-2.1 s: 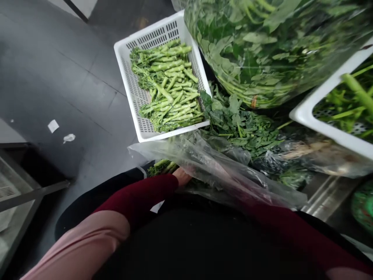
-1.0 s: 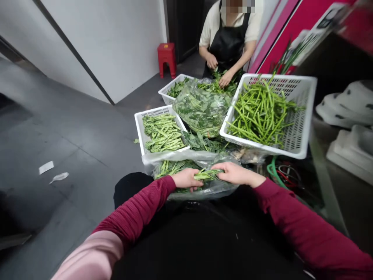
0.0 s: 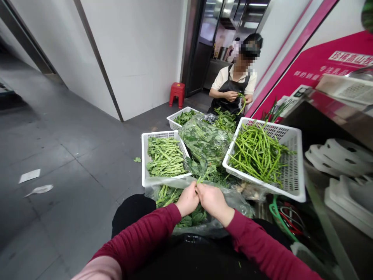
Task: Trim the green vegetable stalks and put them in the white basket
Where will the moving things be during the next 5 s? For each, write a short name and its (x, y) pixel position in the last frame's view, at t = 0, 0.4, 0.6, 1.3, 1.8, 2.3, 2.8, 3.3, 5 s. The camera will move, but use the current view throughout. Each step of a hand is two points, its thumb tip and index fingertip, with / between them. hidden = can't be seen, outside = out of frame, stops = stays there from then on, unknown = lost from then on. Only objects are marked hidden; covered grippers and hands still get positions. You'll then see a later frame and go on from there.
pair of green vegetable stalks: (200, 180) (207, 180) (201, 186) (198, 175) (208, 190) (209, 198) (212, 209) (211, 185) hidden
left hand: (201, 190)/(200, 188) (203, 192)/(203, 185) (203, 194)/(201, 190) (203, 187)/(200, 188) (210, 199)/(207, 198) (201, 188)/(197, 188) (200, 192)/(200, 193) (207, 192)/(205, 189) (189, 176)/(190, 178)
right hand: (201, 186)/(201, 191) (209, 175)/(213, 176) (209, 185)/(206, 183) (204, 204)/(205, 204) (216, 182)/(219, 184) (216, 193)/(214, 195) (218, 204)/(219, 220) (206, 196)/(206, 200) unknown

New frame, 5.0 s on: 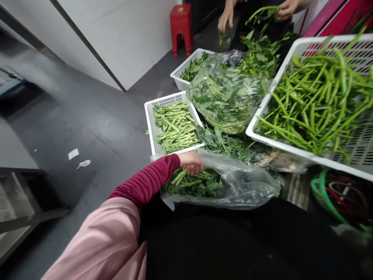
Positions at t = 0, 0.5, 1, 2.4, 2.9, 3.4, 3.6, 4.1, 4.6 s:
bunch of leafy green stalks: hidden hidden (190, 195) (235, 213) (178, 156) (193, 181) (193, 184) (197, 187) (207, 190)
left hand: (194, 152)/(196, 154) (187, 167)/(185, 167) (186, 201)/(189, 194) (199, 194)/(208, 194) (196, 177)/(196, 170) (205, 200)/(207, 193) (201, 198)/(202, 190) (204, 201)/(207, 194) (211, 209)/(214, 205)

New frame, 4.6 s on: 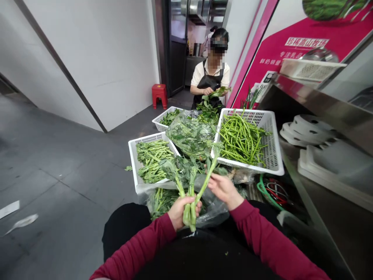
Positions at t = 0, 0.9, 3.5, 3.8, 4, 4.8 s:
bunch of leafy green stalks: (191, 187) (189, 187) (166, 157) (171, 165) (184, 174) (176, 174)
left hand: (196, 200)/(198, 200) (194, 198)/(195, 197) (176, 163)/(175, 163) (181, 174)/(180, 173) (193, 185)/(191, 182) (188, 185)/(187, 180)

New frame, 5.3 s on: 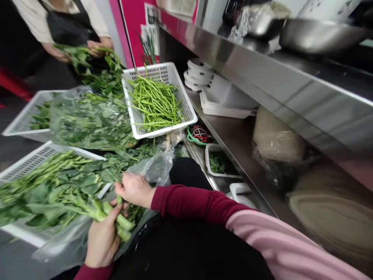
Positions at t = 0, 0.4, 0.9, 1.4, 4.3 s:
bunch of leafy green stalks: (87, 208) (79, 204) (87, 203) (90, 213) (84, 195)
left hand: (125, 205)/(119, 199) (124, 199)/(122, 198) (112, 208)/(109, 205) (102, 220)/(113, 214) (111, 192)/(107, 193)
right hand: (116, 186)/(123, 183) (115, 218)/(116, 217) (112, 178)/(120, 181) (101, 187)/(105, 187) unknown

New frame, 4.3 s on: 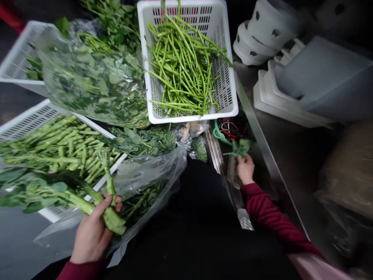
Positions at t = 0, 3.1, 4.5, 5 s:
bunch of leafy green stalks: (79, 199) (38, 239) (82, 207) (68, 228)
left hand: (116, 197)/(111, 195) (92, 226)/(88, 221) (118, 203)/(117, 199) (104, 217)/(102, 216)

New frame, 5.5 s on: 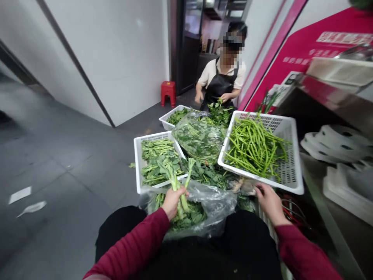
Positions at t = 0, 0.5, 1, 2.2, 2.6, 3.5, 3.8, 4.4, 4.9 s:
bunch of leafy green stalks: (174, 179) (142, 177) (163, 152) (177, 173) (179, 186) (173, 173) (173, 171) (180, 173) (182, 178)
open clear plastic bag of greens: (192, 210) (188, 214) (192, 207) (186, 216) stops
left hand: (186, 188)/(183, 188) (160, 175)/(160, 176) (175, 154)/(178, 155) (186, 184)/(189, 181) (184, 188)/(194, 187) (182, 178)/(183, 175) (180, 173)/(183, 173) (190, 185)/(188, 182) (189, 188)/(186, 189)
right hand: (254, 190)/(252, 186) (202, 189)/(200, 187) (204, 182)/(201, 181) (198, 186)/(200, 186) (206, 171)/(205, 169) (191, 190)/(189, 191) (203, 169)/(210, 164) (203, 177)/(207, 173) (175, 210)/(178, 211)

